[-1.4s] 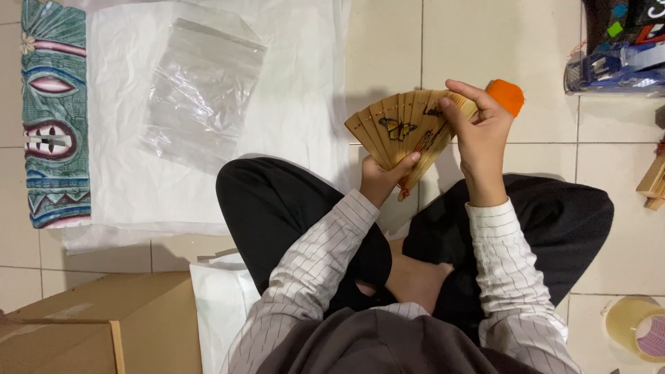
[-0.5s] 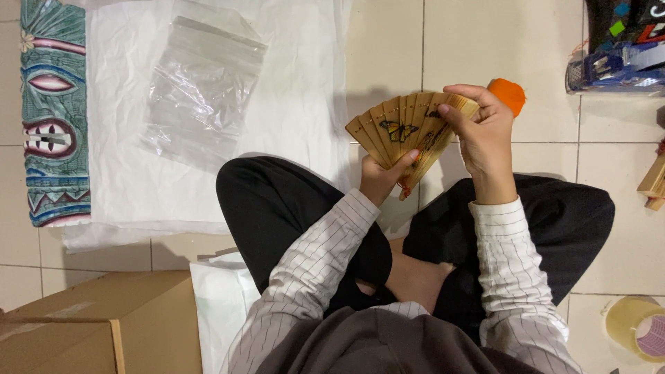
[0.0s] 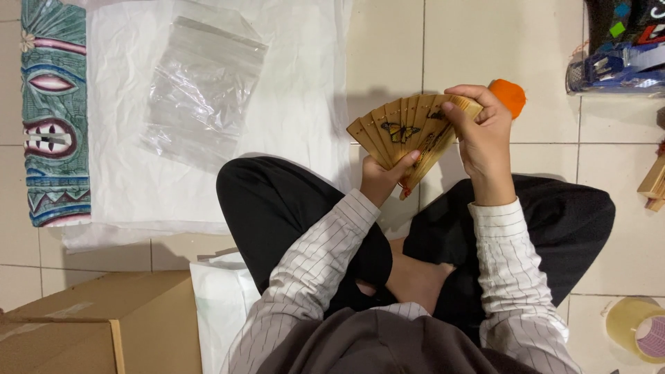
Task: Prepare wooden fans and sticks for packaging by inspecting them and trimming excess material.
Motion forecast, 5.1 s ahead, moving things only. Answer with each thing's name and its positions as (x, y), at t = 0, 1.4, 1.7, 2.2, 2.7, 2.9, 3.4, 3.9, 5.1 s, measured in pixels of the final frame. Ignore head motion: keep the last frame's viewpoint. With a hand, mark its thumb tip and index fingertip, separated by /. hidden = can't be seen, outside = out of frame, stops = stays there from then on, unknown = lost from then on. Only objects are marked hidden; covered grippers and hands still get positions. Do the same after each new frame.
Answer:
left hand: (423, 154)/(412, 148) (421, 150)/(413, 145) (409, 142)/(406, 137) (405, 137)/(402, 130) (406, 138)/(401, 129) (411, 142)/(402, 131) (416, 145)/(405, 136) (420, 148)/(410, 138) (415, 145)/(404, 133)
right hand: (441, 107)/(452, 92) (431, 105)/(438, 88) (439, 102)/(447, 82) (442, 100)/(451, 83) (446, 100)/(453, 84) (453, 97)/(454, 84) (446, 104)/(451, 86) (453, 103)/(456, 80) (443, 102)/(456, 83)

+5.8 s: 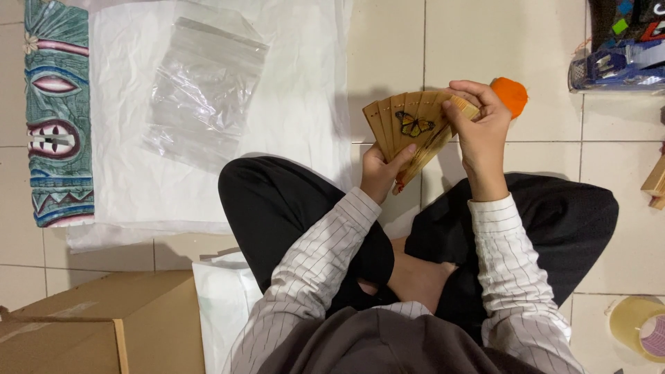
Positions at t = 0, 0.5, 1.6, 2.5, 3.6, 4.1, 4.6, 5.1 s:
right hand: (440, 102)/(453, 82) (446, 101)/(448, 81) (436, 102)/(448, 81) (443, 100)/(442, 84) (433, 104)/(446, 81) (437, 104)/(437, 81) stops

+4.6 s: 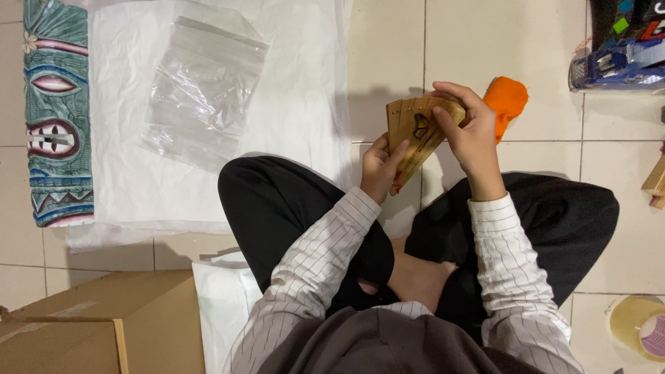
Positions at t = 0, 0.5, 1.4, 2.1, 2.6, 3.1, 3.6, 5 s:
right hand: (431, 108)/(434, 82) (429, 106)/(437, 83) (430, 105)/(433, 89) (429, 110)/(423, 95) (431, 106)/(435, 90) (429, 108)/(431, 89) stops

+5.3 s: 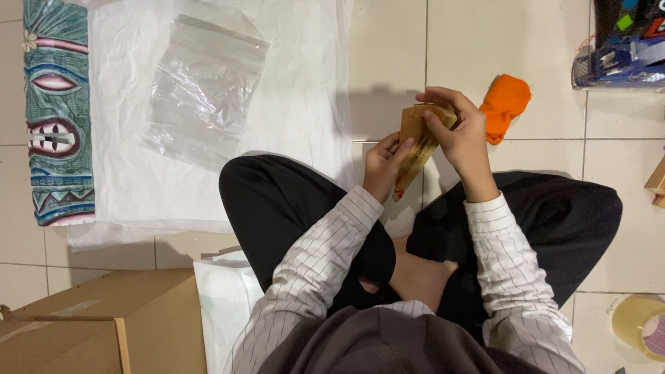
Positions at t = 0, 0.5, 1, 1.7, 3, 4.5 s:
orange cloth: (505, 106) (505, 106) (505, 106) (505, 106) (505, 106) (434, 101)
left hand: (413, 138)/(414, 130) (414, 137)/(417, 130) (412, 137)/(415, 132) (417, 137)/(419, 129) (429, 151)/(433, 144) (406, 128)/(422, 122)
right hand: (422, 116)/(426, 90) (427, 114)/(422, 90) (416, 113)/(420, 94) (419, 115)/(420, 93) (433, 107)/(418, 86) (460, 108)/(436, 93)

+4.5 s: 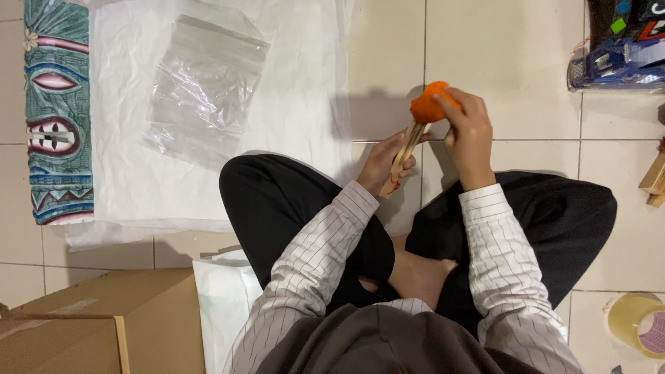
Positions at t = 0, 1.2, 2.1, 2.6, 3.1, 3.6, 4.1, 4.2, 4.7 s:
wooden folding fan with butterfly print: (407, 149) (400, 138) (401, 137) (403, 137) (404, 133) (416, 138) (411, 137) (405, 131) (401, 127)
orange cloth: (433, 104) (434, 105) (460, 92) (445, 97) (487, 85) (470, 89) (476, 97) (485, 96) (461, 102)
left hand: (405, 130)/(420, 125) (391, 128)/(401, 115) (392, 127)/(403, 115) (395, 127)/(408, 119) (401, 135)/(400, 112) (416, 144)/(417, 118) (417, 146)/(409, 115) (411, 139)/(400, 108) (406, 138)/(392, 105)
right hand: (458, 110)/(435, 96) (442, 106)/(444, 97) (457, 105)/(459, 91) (459, 112)/(443, 117) (485, 104)/(481, 86) (477, 104)/(460, 94) (481, 97)/(487, 82) (493, 93)/(492, 82) (466, 100)/(463, 96)

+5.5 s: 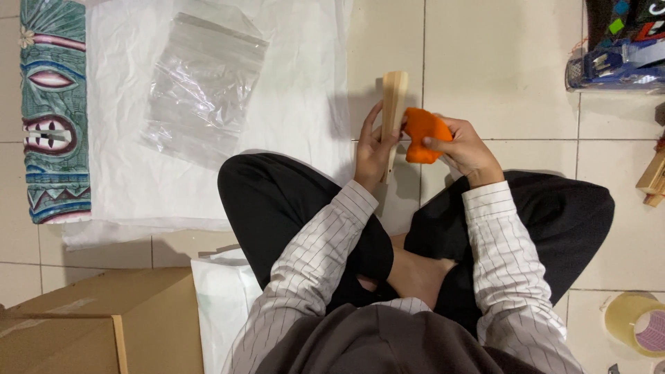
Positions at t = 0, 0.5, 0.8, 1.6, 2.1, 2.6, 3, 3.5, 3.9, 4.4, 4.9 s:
wooden folding fan with butterfly print: (392, 123) (400, 127) (400, 126) (410, 132) (414, 130) (400, 123) (394, 120) (386, 120) (375, 120) (394, 123) (401, 132)
orange cloth: (425, 135) (467, 105) (422, 114) (427, 114) (467, 97) (414, 132) (401, 153) (386, 167) (387, 162) (405, 130) (423, 117)
left hand: (395, 130)/(380, 102) (407, 137)/(394, 115) (408, 139)/(395, 113) (413, 146)/(405, 121) (414, 154)/(409, 121) (383, 125)/(395, 110) (373, 122)/(394, 106) (363, 123)/(381, 108) (359, 123)/(368, 107) (375, 120)/(388, 105) (398, 130)/(399, 115)
right hand: (420, 143)/(417, 127) (458, 101)/(470, 94) (431, 117)/(417, 114) (437, 114)/(421, 118) (471, 105)/(460, 94) (431, 129)/(415, 132) (408, 148)/(395, 154) (389, 160)/(381, 171) (395, 156)/(382, 168) (416, 129)/(399, 136) (433, 116)/(414, 116)

